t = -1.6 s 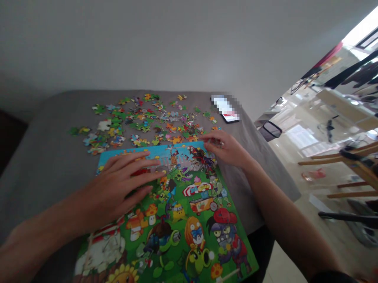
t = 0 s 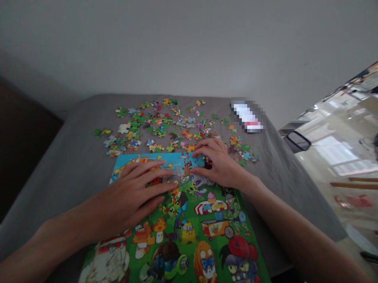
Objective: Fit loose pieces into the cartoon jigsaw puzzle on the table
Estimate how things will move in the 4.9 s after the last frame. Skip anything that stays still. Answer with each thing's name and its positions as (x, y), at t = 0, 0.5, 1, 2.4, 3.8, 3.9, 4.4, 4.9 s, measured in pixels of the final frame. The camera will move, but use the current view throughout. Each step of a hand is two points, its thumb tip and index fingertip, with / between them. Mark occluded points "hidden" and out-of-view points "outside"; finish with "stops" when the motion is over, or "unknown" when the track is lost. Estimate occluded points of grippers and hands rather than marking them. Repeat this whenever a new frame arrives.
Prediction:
left hand: (162, 195)/(180, 188) (161, 192)/(177, 185) (159, 186)/(170, 177) (139, 172)/(148, 153) (129, 198)/(144, 157) (129, 198)/(144, 157) (127, 203)/(144, 160) (125, 206)/(146, 162)
right hand: (192, 169)/(193, 158) (193, 169)/(189, 163) (191, 175)/(188, 168) (122, 207)/(114, 204) (153, 204)/(148, 201) (155, 205)/(148, 203) (153, 210)/(145, 209) (154, 209)/(145, 211)

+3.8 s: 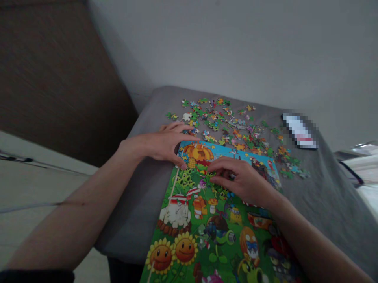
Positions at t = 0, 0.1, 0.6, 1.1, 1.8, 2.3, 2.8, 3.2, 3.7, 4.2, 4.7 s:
red and white striped puzzle piece: (193, 193) (193, 193) (193, 193) (193, 193) (193, 193) (188, 216) (183, 224) stops
green pea-patterned puzzle piece: (213, 175) (213, 175) (213, 175) (213, 180) (202, 184) (180, 200) (174, 191) (177, 184) stops
right hand: (210, 179)/(206, 175) (210, 180)/(205, 176) (210, 183)/(204, 180) (211, 182)/(204, 181) (205, 183)/(202, 182) (188, 201)/(179, 200) (178, 195)/(174, 191) (186, 193)/(177, 192) (183, 196)/(176, 195) (183, 194)/(177, 194) (184, 191)/(176, 190)

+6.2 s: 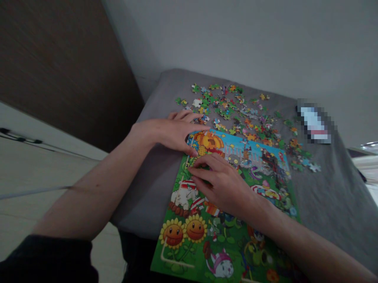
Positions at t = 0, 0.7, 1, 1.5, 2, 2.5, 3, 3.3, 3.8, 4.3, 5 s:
green pea-patterned puzzle piece: (190, 165) (187, 179) (186, 181) (184, 185) (185, 186) (186, 186) (191, 182) (195, 176) (194, 170) stops
right hand: (194, 176)/(186, 176) (191, 188)/(185, 188) (190, 191)/(185, 191) (190, 198)/(186, 200) (188, 197)/(181, 190) (189, 195)/(182, 186) (197, 187)/(190, 183) (200, 182)/(195, 175) (197, 176)/(191, 169) stops

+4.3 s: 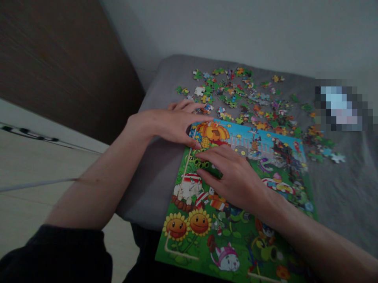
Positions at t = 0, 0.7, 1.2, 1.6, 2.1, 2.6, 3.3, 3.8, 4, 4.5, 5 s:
orange pumpkin puzzle piece: (218, 203) (218, 203) (218, 203) (218, 203) (218, 203) (218, 203) (223, 187) (216, 131) (217, 128) (217, 125) (210, 126)
right hand: (199, 168)/(193, 160) (198, 169)/(192, 162) (198, 168)/(192, 155) (198, 166)/(193, 154) (199, 165)/(193, 155) (215, 202)/(208, 191) (222, 190)/(223, 192) (221, 134)/(211, 135) (219, 128)/(214, 129) (221, 120)/(216, 122) (214, 120)/(214, 123)

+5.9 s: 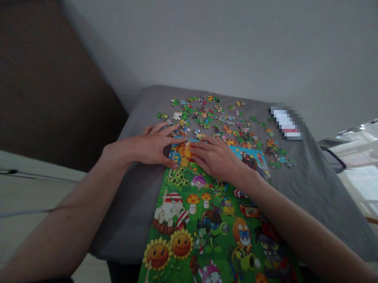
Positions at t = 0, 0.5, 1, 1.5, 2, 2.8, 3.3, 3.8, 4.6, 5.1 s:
red and white striped puzzle piece: (182, 218) (182, 218) (187, 215) (177, 205) (171, 200) (173, 206) (174, 205) (173, 201) (176, 196) (176, 196)
green and grey puzzle piece: (198, 243) (198, 243) (198, 243) (198, 243) (198, 243) (198, 243) (198, 243) (198, 243) (198, 243) (195, 233)
left hand: (177, 167)/(186, 140) (176, 165)/(183, 147) (176, 168)/(185, 146) (178, 176)/(186, 148) (174, 182)/(190, 146) (173, 182)/(188, 146) (173, 180)/(189, 145) (173, 180)/(189, 146) (175, 181)/(190, 142) (175, 174)/(186, 142)
right hand: (192, 157)/(189, 152) (197, 171)/(187, 164) (186, 222)/(184, 214) (184, 204)/(171, 205) (177, 206)/(168, 203) (176, 211)/(167, 202) (173, 214)/(173, 202) (170, 205)/(174, 193) (208, 231)/(206, 221) (195, 229)/(194, 228)

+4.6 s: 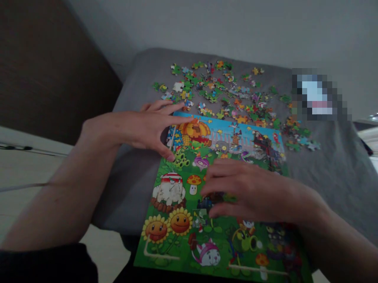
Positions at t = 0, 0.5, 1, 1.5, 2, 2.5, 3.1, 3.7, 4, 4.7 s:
green and grey puzzle piece: (199, 221) (193, 213) (193, 195) (286, 166) (275, 174) (277, 174) (281, 179) stops
left hand: (174, 160)/(191, 119) (174, 153)/(187, 119) (171, 152)/(184, 119) (175, 154)/(188, 117) (169, 151)/(182, 117) (171, 151)/(185, 117) (171, 149)/(185, 119) (171, 152)/(185, 121) unknown
right hand: (208, 213)/(205, 202) (193, 209)/(193, 207) (196, 198)/(191, 188) (290, 168)/(284, 168) (281, 179)/(275, 176) (279, 175)/(280, 176) (285, 211)/(279, 189) (291, 233)/(281, 208) (280, 206)/(279, 179) (277, 230)/(268, 202)

